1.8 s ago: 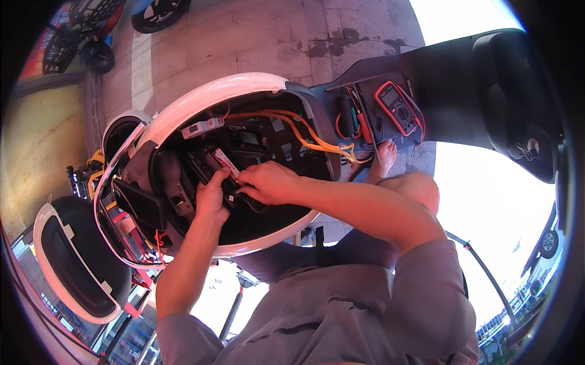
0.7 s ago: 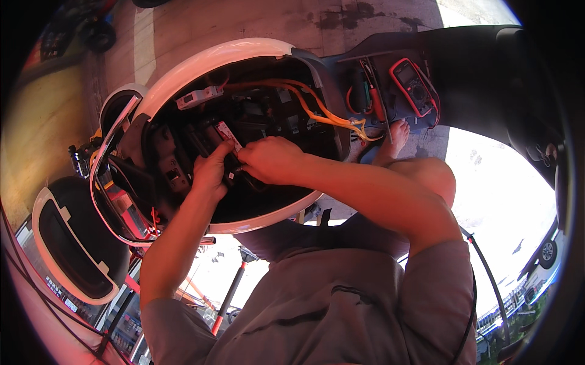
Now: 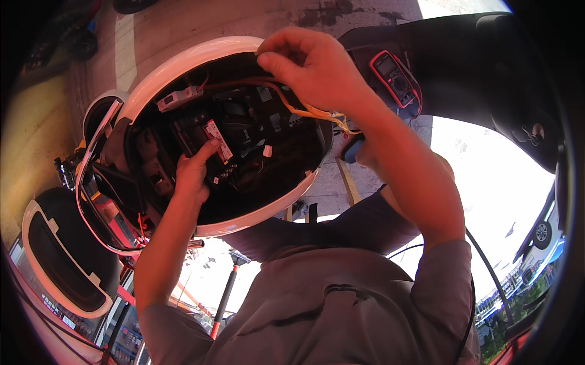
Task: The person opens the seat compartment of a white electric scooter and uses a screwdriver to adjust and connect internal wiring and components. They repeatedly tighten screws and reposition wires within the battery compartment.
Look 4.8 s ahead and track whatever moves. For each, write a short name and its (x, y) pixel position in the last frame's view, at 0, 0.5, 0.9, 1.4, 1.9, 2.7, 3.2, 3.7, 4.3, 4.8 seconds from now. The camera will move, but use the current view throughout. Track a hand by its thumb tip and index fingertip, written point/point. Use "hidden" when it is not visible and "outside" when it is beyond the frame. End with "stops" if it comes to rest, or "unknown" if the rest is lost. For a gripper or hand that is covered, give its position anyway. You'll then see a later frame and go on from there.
long T-handle socket wrench: (366, 100) (367, 105) (368, 95) (396, 81) (306, 123) (304, 124) (303, 128) (303, 122) (297, 124) (296, 126)
right hand: (273, 58)/(274, 53) (355, 68)/(358, 67) (361, 60)/(367, 62) (498, 57)/(473, 43) (352, 94)/(337, 91) (350, 96)/(335, 93) (337, 112)/(326, 105) (334, 108)/(323, 95) (320, 115)/(308, 94) (318, 113)/(304, 93)

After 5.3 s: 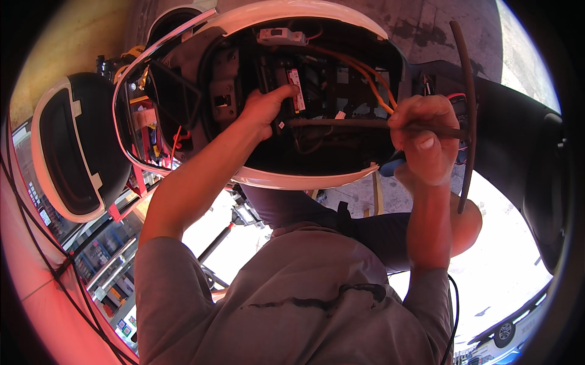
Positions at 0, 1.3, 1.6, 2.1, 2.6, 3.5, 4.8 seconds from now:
long T-handle socket wrench: (384, 124) (387, 121) (413, 113) (393, 126) (391, 123) (392, 115) (389, 120)
right hand: (435, 140)/(413, 91) (471, 108)/(461, 77) (504, 139)/(478, 95) (488, 135)/(459, 95) (481, 127)/(453, 94) (436, 123)/(430, 102) (439, 127)/(432, 101)

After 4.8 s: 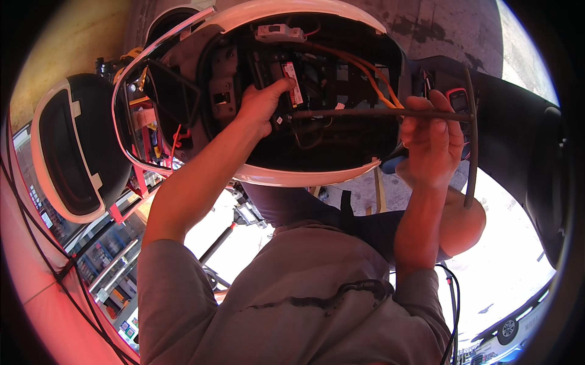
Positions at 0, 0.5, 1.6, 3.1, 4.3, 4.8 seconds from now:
long T-handle socket wrench: (388, 112) (390, 114) (382, 123) stops
right hand: (440, 119)/(431, 92) (467, 122)/(447, 76) (464, 112)/(466, 134) (456, 116)/(454, 118) (432, 130)/(425, 108) (424, 127)/(419, 108)

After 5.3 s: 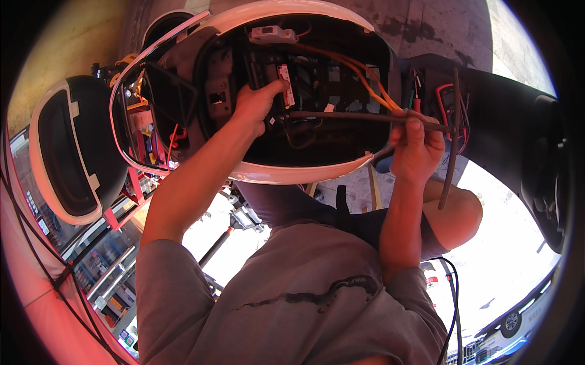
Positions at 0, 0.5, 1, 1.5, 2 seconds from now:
long T-handle socket wrench: (377, 118) (377, 122) (377, 129) (372, 126) (377, 131)
right hand: (415, 124)/(413, 104) (424, 140)/(422, 109) (470, 144)/(435, 85) (431, 111)/(436, 118) (425, 128)/(432, 135)

